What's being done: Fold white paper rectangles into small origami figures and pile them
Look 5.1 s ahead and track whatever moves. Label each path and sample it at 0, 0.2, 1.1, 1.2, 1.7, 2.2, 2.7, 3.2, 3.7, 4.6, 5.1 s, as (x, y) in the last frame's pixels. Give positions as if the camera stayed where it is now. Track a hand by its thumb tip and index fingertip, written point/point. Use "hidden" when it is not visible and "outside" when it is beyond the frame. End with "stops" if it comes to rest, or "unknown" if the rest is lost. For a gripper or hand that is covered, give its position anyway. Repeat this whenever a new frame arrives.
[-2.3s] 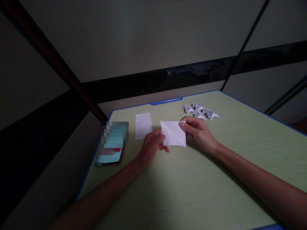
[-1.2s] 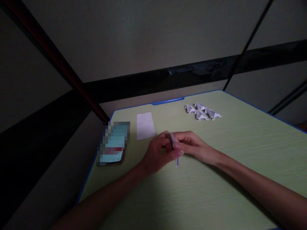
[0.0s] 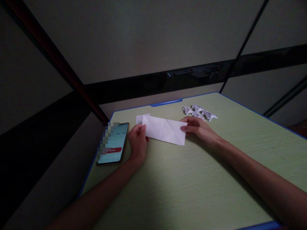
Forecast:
creased white paper rectangle: (165, 130) (179, 148) (173, 145) (170, 141) (166, 128) (169, 128) (170, 135) (171, 136) (173, 138) (172, 142) (169, 141)
left hand: (145, 125)/(148, 128) (160, 130)/(162, 134) (168, 135)/(167, 136) (164, 133)/(164, 132) (165, 133)/(164, 130) (165, 130)/(166, 130) (169, 137)/(169, 138) (166, 136)/(165, 139) (166, 137)/(170, 133) (176, 143)/(179, 150) (175, 141)/(179, 146)
right hand: (180, 129)/(181, 127) (178, 132)/(178, 134) (173, 136)/(171, 137) (175, 130)/(170, 124) (172, 138)/(171, 137) (170, 135)/(171, 135) (169, 139)/(169, 133) (175, 135)/(175, 138) (179, 134)/(174, 132) (175, 131)/(169, 130) (171, 135)/(172, 136)

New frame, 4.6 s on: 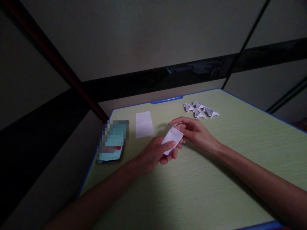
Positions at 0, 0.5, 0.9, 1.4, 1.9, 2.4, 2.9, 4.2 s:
creased white paper rectangle: (172, 139) (169, 138) (171, 139) (169, 139) (170, 139) (173, 144) (174, 143) (173, 146)
left hand: (177, 141)/(180, 148) (176, 139)/(179, 143) (173, 135)/(181, 144) (174, 137)/(179, 145) (176, 139)/(180, 147) (181, 145)/(183, 155) (181, 150)/(181, 159) (182, 149)/(183, 160)
right hand: (175, 128)/(169, 128) (171, 133)/(172, 134) (170, 133)/(172, 136) (177, 136)/(173, 126) (178, 137)/(176, 127) (169, 140)/(176, 142) (170, 137)/(176, 140) (170, 133)/(179, 144)

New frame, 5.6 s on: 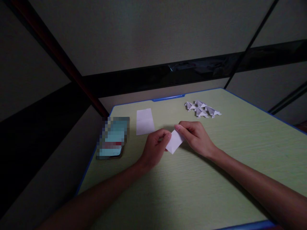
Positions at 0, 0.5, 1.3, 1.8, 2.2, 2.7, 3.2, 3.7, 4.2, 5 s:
creased white paper rectangle: (175, 141) (195, 117) (175, 127) (177, 128) (175, 131) (170, 128) (167, 125) (167, 132) (174, 139) (176, 141)
left hand: (173, 134)/(173, 141) (164, 128)/(166, 133) (172, 132)/(171, 124) (177, 136)/(175, 129) (172, 130)/(175, 127) (171, 132)/(169, 136) (162, 125)/(161, 129) (154, 122)/(150, 120) (162, 125)/(156, 121) (172, 132)/(171, 133)
right hand: (175, 127)/(185, 138) (201, 103)/(204, 115) (180, 133)/(175, 115) (179, 137)/(172, 118) (180, 135)/(171, 116) (177, 132)/(174, 120) (177, 130)/(177, 118) (178, 144)/(184, 150) (184, 140)/(181, 147) (176, 130)/(176, 130)

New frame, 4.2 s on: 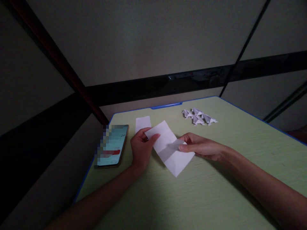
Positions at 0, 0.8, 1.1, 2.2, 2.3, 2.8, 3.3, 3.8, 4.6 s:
creased white paper rectangle: (170, 148) (172, 150) (171, 152) (173, 159) (174, 159) (174, 154) (171, 155) (171, 153) (173, 157)
left hand: (159, 134)/(153, 130) (168, 140)/(168, 142) (167, 141)/(169, 136) (169, 143)/(169, 148) (169, 144)/(170, 148) (170, 144)/(173, 139) (166, 144)/(169, 137) (166, 138)/(167, 146) (168, 141)/(169, 147)
right hand: (179, 150)/(177, 155) (172, 139)/(173, 138) (178, 138)/(173, 135) (172, 146)/(170, 142) (170, 147)/(170, 143) (172, 138)/(169, 134) (177, 141)/(171, 144) (179, 141)/(171, 131) (173, 142)/(176, 145)

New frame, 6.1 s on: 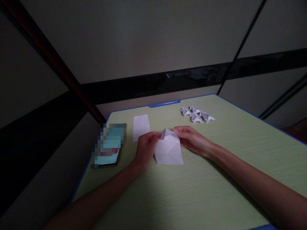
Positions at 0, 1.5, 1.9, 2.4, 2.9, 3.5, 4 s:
creased white paper rectangle: (168, 148) (170, 154) (171, 158) (171, 164) (173, 158) (172, 162) (175, 158)
left hand: (161, 136)/(163, 139) (166, 139)/(166, 143) (168, 142)/(168, 146) (172, 146)/(169, 148) (169, 140)/(167, 143) (167, 140)/(163, 149) (171, 146)/(166, 146)
right hand: (172, 132)/(172, 138) (172, 135)/(179, 144) (174, 139)/(183, 147) (171, 145)/(177, 151) (168, 141)/(175, 145) (166, 149)/(172, 150) (167, 143)/(173, 147)

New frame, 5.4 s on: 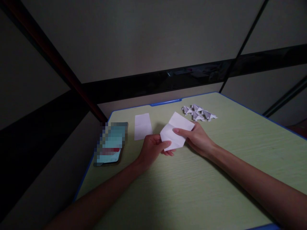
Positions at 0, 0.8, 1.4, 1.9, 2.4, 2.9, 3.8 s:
creased white paper rectangle: (176, 131) (172, 141) (175, 140) (172, 140) (171, 141) (170, 142) (166, 140)
left hand: (173, 142)/(173, 145) (166, 135)/(168, 141) (168, 137)/(170, 143) (167, 135)/(166, 145) (166, 135)/(163, 146) (166, 137)/(166, 147) (162, 133)/(162, 140)
right hand: (173, 130)/(173, 129) (176, 136)/(169, 135) (180, 137)/(172, 137) (177, 137)/(170, 133) (178, 136)/(173, 138) (174, 135)/(169, 137) (175, 142)/(161, 135)

